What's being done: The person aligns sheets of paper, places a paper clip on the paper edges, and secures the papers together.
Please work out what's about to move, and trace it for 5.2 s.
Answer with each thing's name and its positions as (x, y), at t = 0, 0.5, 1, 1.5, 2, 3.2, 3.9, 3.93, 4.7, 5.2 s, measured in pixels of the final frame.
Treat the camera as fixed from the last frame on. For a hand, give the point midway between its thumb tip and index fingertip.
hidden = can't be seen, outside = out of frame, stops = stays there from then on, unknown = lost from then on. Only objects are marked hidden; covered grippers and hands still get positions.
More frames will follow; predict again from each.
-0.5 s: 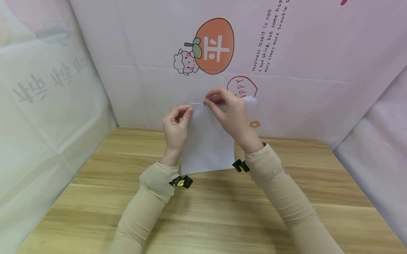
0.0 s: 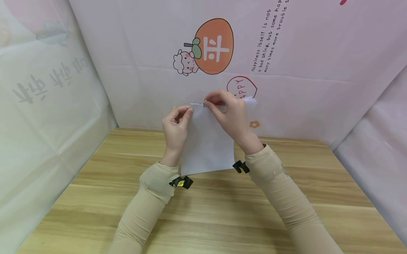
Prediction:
stack of white paper sheets: (211, 138) (211, 138) (210, 139) (210, 139) (210, 139) (209, 140) (210, 141) (210, 141) (213, 144) (215, 147)

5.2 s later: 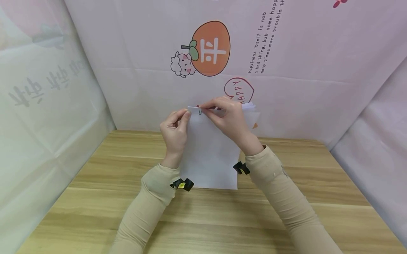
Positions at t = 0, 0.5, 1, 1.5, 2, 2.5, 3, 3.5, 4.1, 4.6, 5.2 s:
green paper clip: (200, 111) (200, 111) (197, 109) (194, 109) (191, 108) (191, 108) (190, 107) (191, 107) (190, 106) (191, 106) (193, 104)
left hand: (193, 111) (193, 111) (190, 110) (186, 110) (184, 110) (184, 110) (184, 109) (185, 109) (184, 109) (184, 108) (188, 109)
right hand: (205, 109) (206, 108) (211, 107) (219, 107) (230, 106) (241, 105) (251, 103) (251, 115) (244, 128) (242, 134) (244, 132)

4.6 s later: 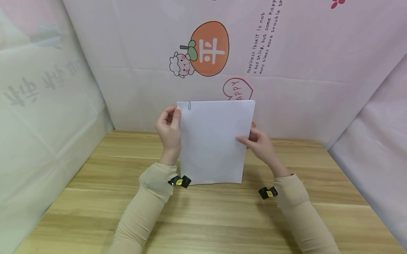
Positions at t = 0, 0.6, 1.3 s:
left hand: (183, 108) (187, 109) (193, 117)

